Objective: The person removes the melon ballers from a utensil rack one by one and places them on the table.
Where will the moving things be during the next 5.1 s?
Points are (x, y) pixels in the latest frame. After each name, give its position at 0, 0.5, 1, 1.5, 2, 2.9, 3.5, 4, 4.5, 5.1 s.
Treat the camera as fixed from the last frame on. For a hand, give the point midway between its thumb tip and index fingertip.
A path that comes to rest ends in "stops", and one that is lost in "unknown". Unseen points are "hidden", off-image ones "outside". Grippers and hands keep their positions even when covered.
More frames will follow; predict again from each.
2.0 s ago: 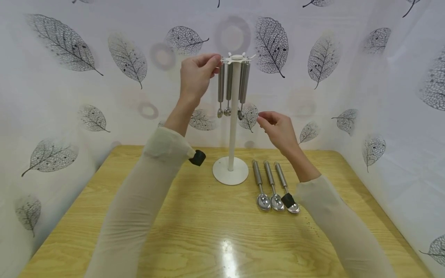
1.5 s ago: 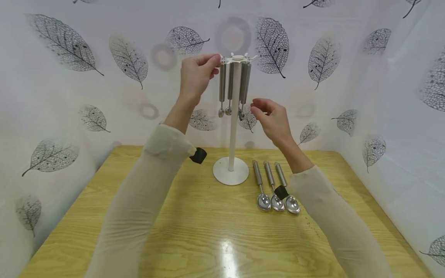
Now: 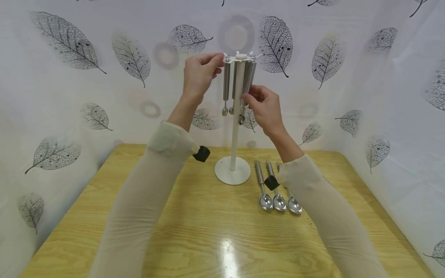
steel melon baller: (248, 90) (260, 87) (275, 103) (296, 128) (308, 151) (309, 182) (305, 186) (301, 186) stops
right hand: (245, 92) (257, 88) (271, 103) (294, 127) (308, 150) (310, 179) (307, 183) (303, 182) stops

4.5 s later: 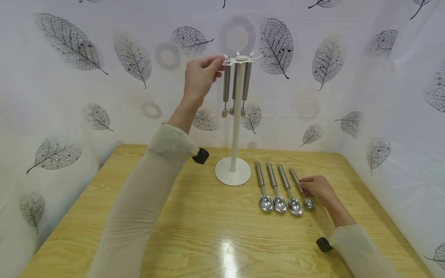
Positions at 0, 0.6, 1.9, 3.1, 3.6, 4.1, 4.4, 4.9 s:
steel melon baller: (246, 88) (246, 88) (246, 88) (246, 88) (246, 88) (245, 88) (246, 88) (256, 83)
right hand: (301, 184) (300, 184) (298, 172) (257, 104) (251, 92) (244, 87) (243, 86) (254, 82)

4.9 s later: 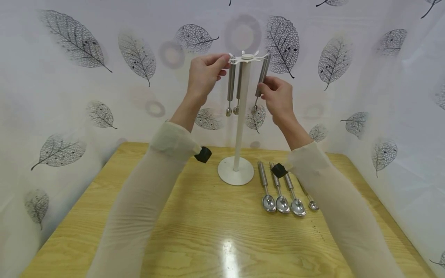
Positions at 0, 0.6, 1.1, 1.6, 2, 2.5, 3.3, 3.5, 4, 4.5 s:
steel melon baller: (261, 83) (287, 101) (311, 127) (323, 149) (322, 163) (323, 175) (320, 185) (318, 186) (317, 188) (316, 189)
right hand: (259, 82) (284, 101) (308, 127) (322, 147) (320, 159) (320, 171) (318, 182) (317, 183) (314, 185) (313, 186)

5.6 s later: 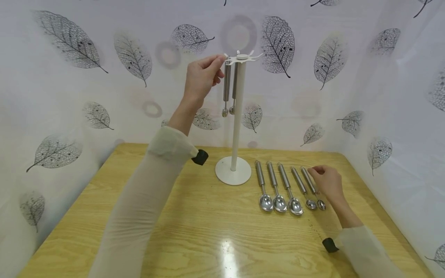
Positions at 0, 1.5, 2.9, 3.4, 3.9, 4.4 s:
steel melon baller: (234, 87) (234, 87) (234, 87) (244, 87) (253, 85) (273, 96)
right hand: (311, 170) (257, 99) (239, 83) (239, 83) (252, 80) (271, 92)

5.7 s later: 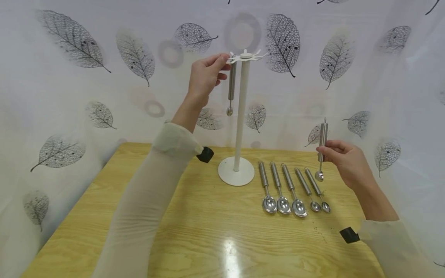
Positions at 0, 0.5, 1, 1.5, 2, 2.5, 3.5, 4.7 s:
steel melon baller: (322, 151) (329, 163) (333, 174) (334, 184) (334, 190) (332, 192) (329, 192) (329, 195)
right hand: (319, 147) (327, 159) (329, 169) (329, 179) (330, 185) (327, 188) (326, 188) (296, 147)

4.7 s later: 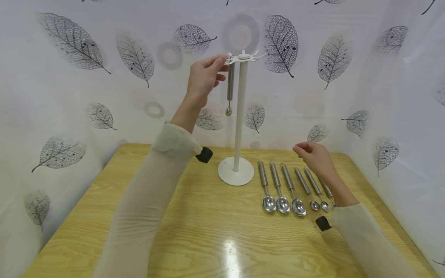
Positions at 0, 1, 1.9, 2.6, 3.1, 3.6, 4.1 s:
steel melon baller: (230, 88) (230, 88) (230, 88) (237, 84) (252, 78) (272, 83) (292, 96)
right hand: (295, 147) (255, 94) (243, 79) (238, 81) (251, 75) (271, 81) (289, 97)

